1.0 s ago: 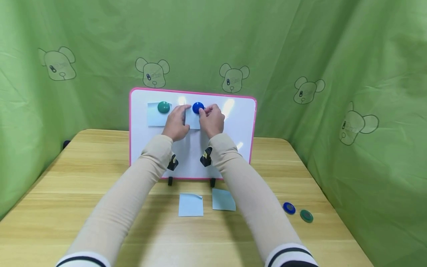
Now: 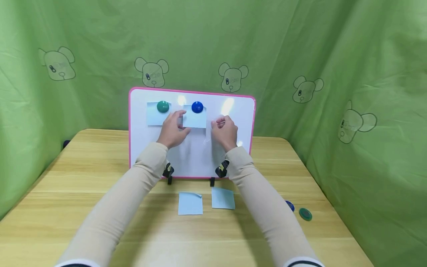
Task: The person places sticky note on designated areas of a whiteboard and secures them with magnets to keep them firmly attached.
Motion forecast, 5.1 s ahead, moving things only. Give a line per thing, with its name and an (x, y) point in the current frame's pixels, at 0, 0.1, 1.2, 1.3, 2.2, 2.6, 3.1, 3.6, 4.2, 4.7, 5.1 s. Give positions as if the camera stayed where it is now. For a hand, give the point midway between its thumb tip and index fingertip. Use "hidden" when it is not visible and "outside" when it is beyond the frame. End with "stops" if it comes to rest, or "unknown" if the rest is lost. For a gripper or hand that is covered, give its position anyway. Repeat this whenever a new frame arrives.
left hand: (199, 120) (199, 121) (196, 142) (196, 145) (198, 185) (198, 188) (199, 193) (195, 201) (192, 199) (191, 195) (194, 192)
right hand: (226, 123) (227, 124) (267, 160) (270, 162) (290, 185) (287, 194) (289, 200) (291, 201) (292, 202) (290, 200) (289, 200)

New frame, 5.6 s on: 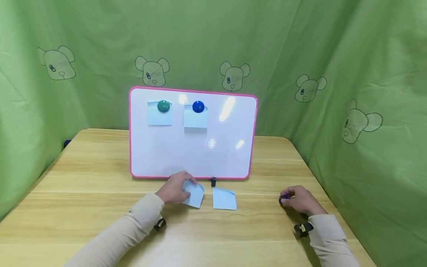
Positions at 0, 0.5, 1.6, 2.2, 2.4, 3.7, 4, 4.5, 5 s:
light blue sticky note: (192, 194) (197, 185) (205, 173) (209, 167) (210, 165) (219, 154) (222, 149) (223, 144) (225, 140)
round blue magnet: (285, 198) (279, 194) (272, 177) (269, 170) (268, 169) (256, 158) (255, 154) (252, 149) (250, 145)
left hand: (203, 189) (204, 182) (212, 172) (215, 166) (217, 163) (225, 154) (227, 151) (228, 144) (231, 139)
right hand: (291, 197) (287, 190) (285, 176) (283, 169) (281, 168) (271, 158) (269, 155) (265, 151) (262, 145)

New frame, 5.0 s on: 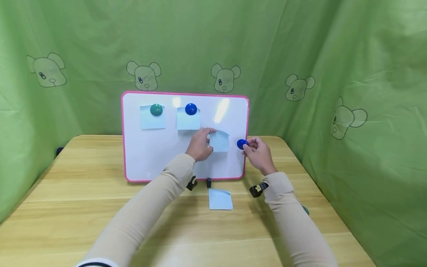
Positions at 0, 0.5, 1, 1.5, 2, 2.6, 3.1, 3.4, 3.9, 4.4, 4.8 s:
light blue sticky note: (218, 141) (219, 137) (221, 133) (221, 129) (222, 125) stops
round blue magnet: (243, 145) (236, 139) (229, 132) (226, 124) (225, 119) (223, 116) stops
left hand: (224, 140) (225, 137) (226, 133) (225, 129) (226, 127) (227, 124) (227, 124) (227, 123) (227, 124) (228, 126) (229, 128)
right hand: (255, 144) (248, 139) (241, 133) (240, 125) (239, 120) (238, 115) (238, 114) (239, 112) (239, 114) (240, 115) (242, 118)

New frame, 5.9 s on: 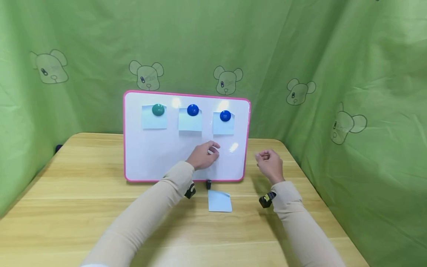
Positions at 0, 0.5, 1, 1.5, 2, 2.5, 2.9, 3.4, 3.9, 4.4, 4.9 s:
light blue sticky note: (220, 201) (220, 201) (220, 201) (220, 201) (220, 201) (221, 201) (220, 202) (221, 201) (219, 201) (206, 193) (183, 185)
round green magnet: (303, 216) (303, 216) (303, 216) (303, 216) (303, 216) (303, 216) (303, 216) (300, 211) (299, 211) (290, 197) (262, 177)
left hand: (230, 152) (232, 180) (231, 175) (234, 179) (229, 195) (230, 199) (226, 202) (225, 201) (225, 198) (216, 190) (191, 181)
right hand: (267, 155) (281, 171) (292, 179) (302, 185) (306, 190) (309, 197) (307, 203) (304, 207) (305, 210) (295, 194) (266, 175)

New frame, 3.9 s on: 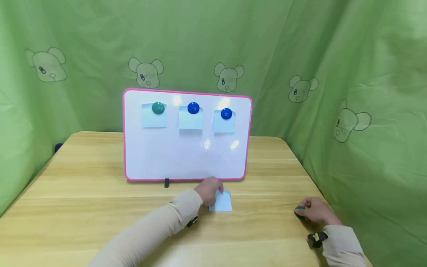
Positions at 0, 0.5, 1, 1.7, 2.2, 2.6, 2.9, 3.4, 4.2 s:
light blue sticky note: (220, 200) (207, 192) (184, 184) (160, 169) (157, 165) (156, 162) (156, 160) stops
round green magnet: (301, 210) (292, 196) (263, 176) (221, 162) (210, 163) (197, 163) (189, 164) (172, 160) (161, 152)
left hand: (226, 197) (217, 189) (192, 180) (164, 165) (159, 164) (162, 160) (162, 159) stops
right hand: (307, 208) (297, 193) (268, 174) (229, 160) (218, 161) (206, 162) (199, 163) (184, 159) (175, 152)

